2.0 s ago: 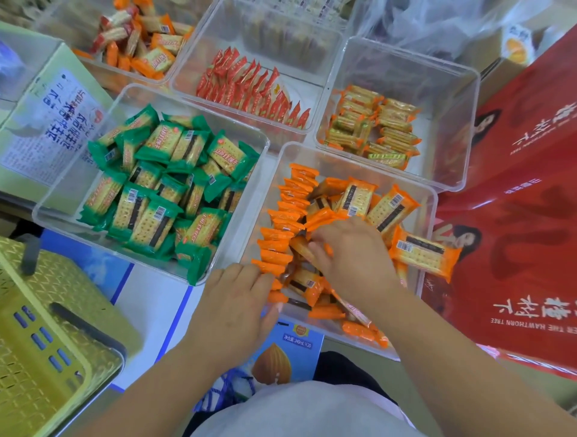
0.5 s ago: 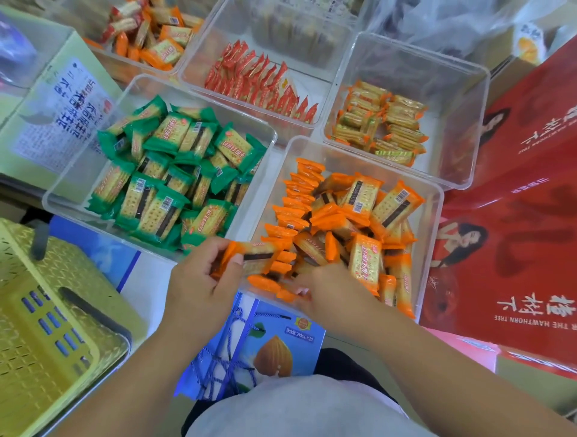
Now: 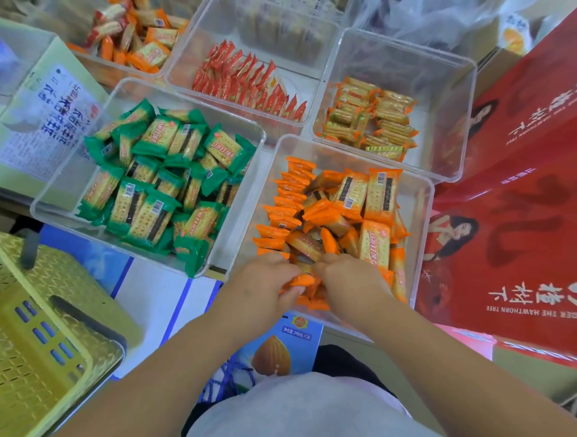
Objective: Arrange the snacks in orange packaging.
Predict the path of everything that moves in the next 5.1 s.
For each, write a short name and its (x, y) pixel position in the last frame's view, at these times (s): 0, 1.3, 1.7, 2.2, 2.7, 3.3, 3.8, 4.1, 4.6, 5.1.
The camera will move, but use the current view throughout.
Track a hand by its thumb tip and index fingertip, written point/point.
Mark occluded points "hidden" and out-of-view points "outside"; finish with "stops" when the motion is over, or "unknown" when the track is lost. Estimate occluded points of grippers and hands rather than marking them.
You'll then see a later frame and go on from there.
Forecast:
orange cracker packet: (298, 281) (302, 269) (306, 280) (301, 288) stops
orange cracker packet: (307, 245) (307, 245) (307, 245) (306, 245) (305, 244) (305, 236) (304, 240) (295, 253) (320, 258) (314, 261)
left hand: (302, 284)/(303, 277) (304, 274)/(308, 264) (303, 282)/(300, 278) (298, 288)/(294, 251) (302, 275)/(301, 221) (287, 268)/(276, 223) (289, 268)/(280, 219) (290, 267)/(288, 227) (302, 262)/(320, 243) (304, 265)/(314, 247)
right hand: (331, 282)/(312, 270) (306, 299)/(299, 291) (334, 280)/(322, 276) (296, 248)/(299, 233) (301, 258)/(305, 237) (304, 252)/(312, 241) (305, 251)/(303, 236) (298, 263)/(294, 239) (326, 264)/(321, 266) (324, 266)/(333, 267)

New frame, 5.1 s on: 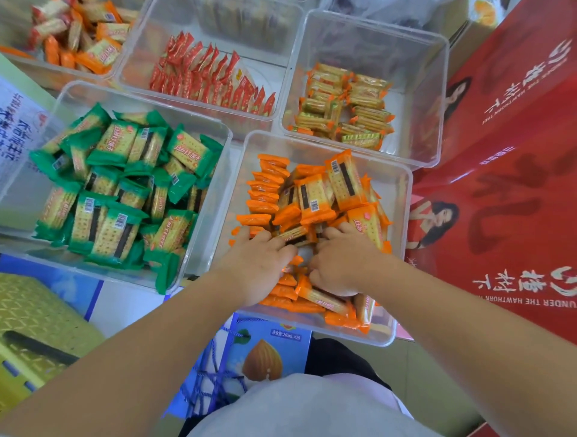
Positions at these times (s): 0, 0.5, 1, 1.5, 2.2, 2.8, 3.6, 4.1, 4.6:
orange cracker packet: hidden hidden hidden (308, 233) (312, 232) (298, 224) hidden hidden hidden
left hand: (286, 267)/(295, 247) (278, 267)/(293, 246) (279, 269)/(288, 242) (280, 271)/(285, 247) (276, 258)/(278, 226) (277, 246)/(289, 240) (290, 260)/(292, 230) (295, 275)/(286, 229) (297, 272)/(284, 224)
right hand: (306, 266)/(317, 265) (300, 240)/(306, 236) (291, 232)/(298, 225) (310, 236)/(315, 213) (319, 237)/(305, 216) (305, 223)/(297, 211) (313, 241)/(307, 224) (316, 230)/(311, 216) (315, 244)/(313, 217)

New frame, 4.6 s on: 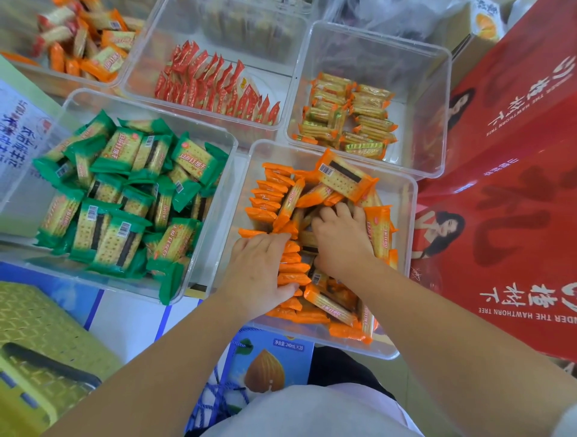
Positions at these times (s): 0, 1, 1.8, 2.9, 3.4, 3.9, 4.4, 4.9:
orange cracker packet: hidden hidden hidden (302, 213) (302, 213) (303, 209) (292, 202) (292, 200)
left hand: (301, 283)/(288, 233) (305, 283)/(306, 236) (297, 225)/(287, 221) (290, 225)/(281, 222) (279, 230)/(286, 212) (292, 217)/(291, 209) (271, 211)/(277, 196) (273, 237)/(280, 196)
right hand: (319, 253)/(317, 226) (331, 244)/(323, 234) (334, 246)/(336, 239) (337, 237)/(328, 233) (333, 242)/(321, 224) (325, 239)/(328, 244) (324, 224)/(319, 236) (292, 232)/(290, 220)

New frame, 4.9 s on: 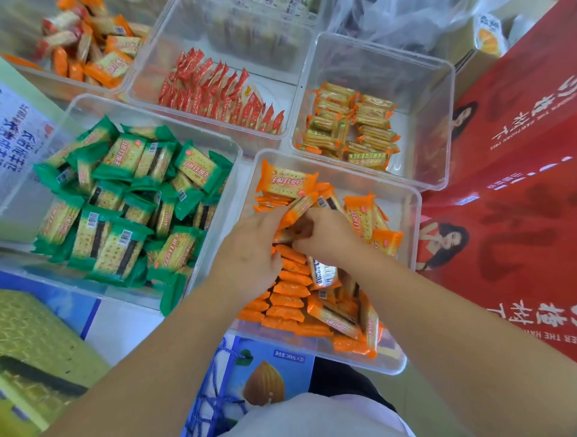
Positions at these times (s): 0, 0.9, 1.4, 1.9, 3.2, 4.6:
orange cracker packet: (330, 202) (330, 202) (336, 220) (331, 235) hidden hidden
orange cracker packet: (297, 211) (288, 228) (305, 236) (294, 238) (286, 240) (307, 230)
left hand: (276, 247)/(284, 206) (289, 232)/(294, 219) (298, 238)/(311, 221) (287, 245)/(294, 223) (290, 244)/(286, 205) (294, 235)/(303, 224)
right hand: (296, 242)/(294, 230) (298, 263)/(291, 239) (318, 222)/(331, 205) (298, 184)/(317, 210) (297, 224)/(307, 213) (345, 227)/(353, 200)

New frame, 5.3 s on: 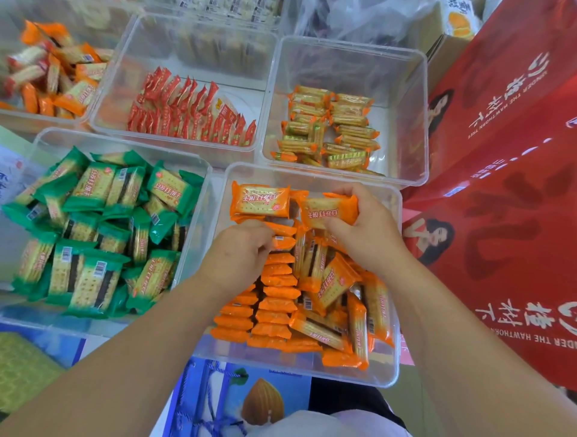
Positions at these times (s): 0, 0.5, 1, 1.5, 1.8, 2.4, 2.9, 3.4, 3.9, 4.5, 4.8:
orange cracker packet: (261, 201) (261, 201) (261, 201) (261, 201) (253, 208) (224, 208) (233, 215) stops
small stack of orange cracker packets: (326, 211) (323, 210) (287, 209) (290, 219) (292, 218) (286, 214) (286, 215) (292, 211) (286, 212) stops
left hand: (263, 245)/(267, 250) (289, 254)/(279, 220) (287, 267)/(277, 232) (278, 266)/(268, 234) (259, 221)/(237, 175) (226, 219)/(215, 225) (234, 225)/(222, 226) stops
right hand: (327, 218)/(331, 192) (319, 220)/(335, 179) (284, 223)/(284, 186) (295, 237)/(294, 199) (295, 232)/(292, 205) (278, 224)/(292, 200) (290, 229)/(280, 209) (275, 238)/(282, 206) (267, 226)/(286, 201) (269, 212)/(283, 200) (267, 211)/(281, 209)

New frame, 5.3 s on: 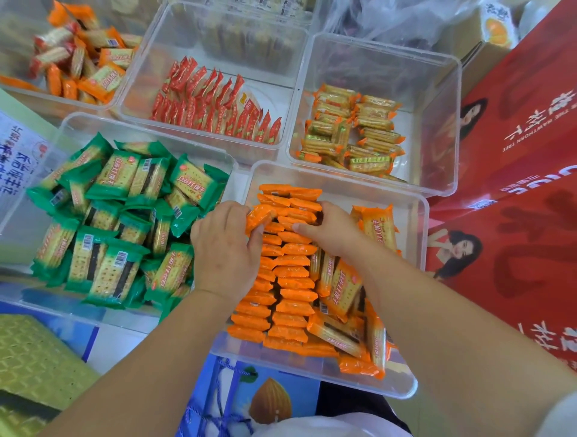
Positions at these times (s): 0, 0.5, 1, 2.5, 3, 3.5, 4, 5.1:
orange cracker packet: (260, 216) (263, 266) (274, 321) (262, 307) (259, 306) (239, 305) (206, 315) (246, 310)
handful of orange cracker packets: hidden (362, 286) (359, 299) (349, 284) (351, 286) (359, 284) (264, 235) (283, 255)
left hand: (259, 224)/(247, 222) (278, 270)/(273, 266) (279, 345)/(273, 330) (261, 317)/(259, 314) (257, 315)/(255, 313) (230, 313)/(229, 313) (192, 329)/(186, 334) (244, 319)/(241, 320)
right hand: (292, 224)/(303, 210) (312, 359)/(321, 322) (354, 369)/(341, 301) (352, 355)/(325, 282) (348, 356)/(339, 310) (362, 328)/(358, 293) (254, 258)/(270, 207) (306, 355)/(308, 297)

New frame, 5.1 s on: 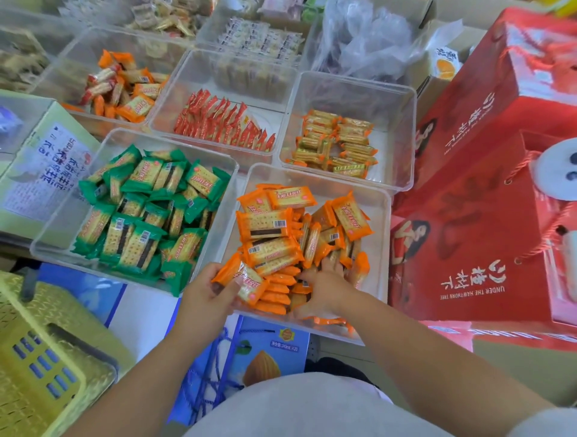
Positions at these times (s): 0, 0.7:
orange cracker packet: (242, 278) (280, 296)
left hand: (239, 278)/(237, 278) (294, 307)/(286, 299)
right hand: (291, 317)/(295, 277) (310, 313)/(306, 274)

